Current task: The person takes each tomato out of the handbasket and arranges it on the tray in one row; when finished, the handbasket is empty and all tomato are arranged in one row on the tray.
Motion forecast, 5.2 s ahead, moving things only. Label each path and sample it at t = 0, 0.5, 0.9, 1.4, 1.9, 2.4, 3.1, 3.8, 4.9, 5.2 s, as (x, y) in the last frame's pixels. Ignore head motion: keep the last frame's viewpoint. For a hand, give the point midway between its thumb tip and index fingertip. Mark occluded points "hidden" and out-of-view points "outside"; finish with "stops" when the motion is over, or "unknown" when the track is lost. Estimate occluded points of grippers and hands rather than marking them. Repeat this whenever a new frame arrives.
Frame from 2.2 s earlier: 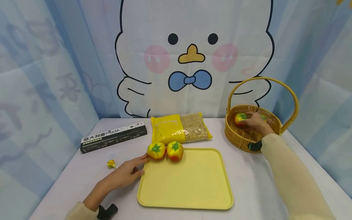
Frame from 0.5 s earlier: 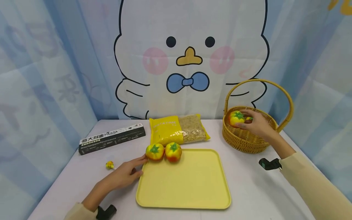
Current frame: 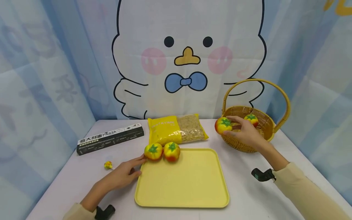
red and yellow tomato: (223, 126) (211, 135) (203, 140) (194, 147) (190, 150) stops
right hand: (225, 125) (212, 134) (205, 139) (195, 145) (192, 148) (190, 149) (189, 150) (189, 150) (208, 131) (224, 121)

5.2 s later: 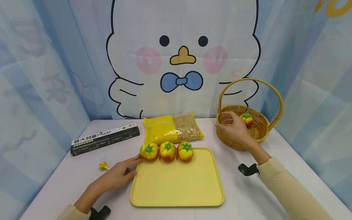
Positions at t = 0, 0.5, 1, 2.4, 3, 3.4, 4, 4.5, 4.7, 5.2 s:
red and yellow tomato: (246, 120) (246, 120) (246, 120) (245, 119) (244, 119) (244, 117) (240, 117) (232, 118) (229, 119) (219, 126)
right hand: (219, 120) (234, 112) (243, 114) (250, 116) (247, 117) (247, 117) (244, 116) (235, 118) (232, 119) (222, 126)

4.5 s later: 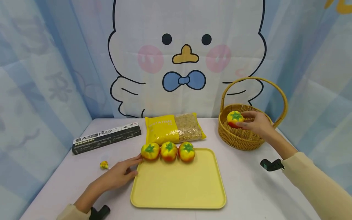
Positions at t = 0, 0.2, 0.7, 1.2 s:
red and yellow tomato: (235, 119) (232, 121) (221, 127) (213, 139)
right hand: (238, 119) (235, 120) (225, 127) (216, 138)

